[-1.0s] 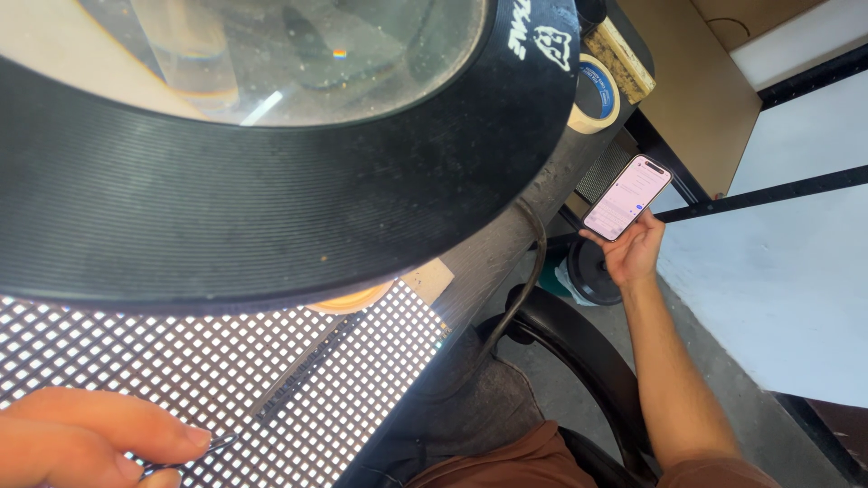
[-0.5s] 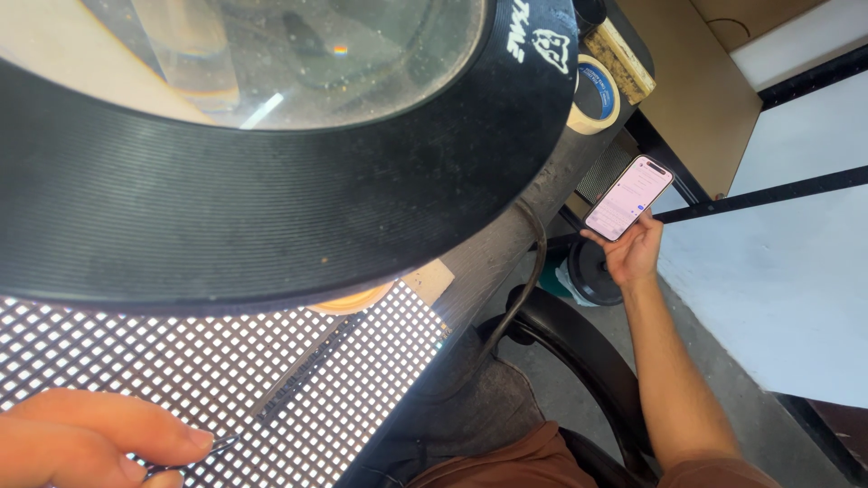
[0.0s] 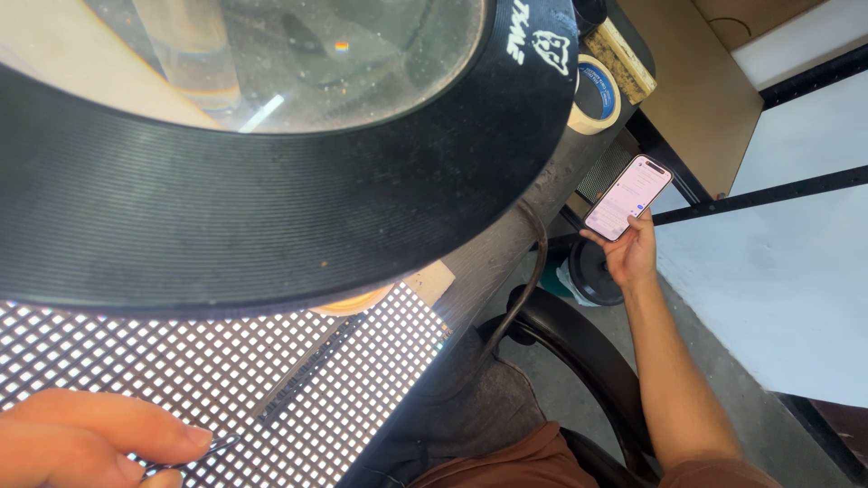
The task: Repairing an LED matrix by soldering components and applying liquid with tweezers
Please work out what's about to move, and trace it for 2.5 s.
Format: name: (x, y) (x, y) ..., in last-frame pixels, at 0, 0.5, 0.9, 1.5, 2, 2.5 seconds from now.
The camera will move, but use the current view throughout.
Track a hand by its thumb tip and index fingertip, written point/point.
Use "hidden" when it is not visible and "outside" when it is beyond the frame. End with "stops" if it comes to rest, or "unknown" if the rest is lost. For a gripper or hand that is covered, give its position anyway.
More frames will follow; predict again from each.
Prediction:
right hand: (628, 215)/(630, 191) (608, 221)/(635, 187) (608, 219)/(637, 186) (634, 211)/(622, 188) (641, 210)/(621, 186) (607, 221)/(637, 185)

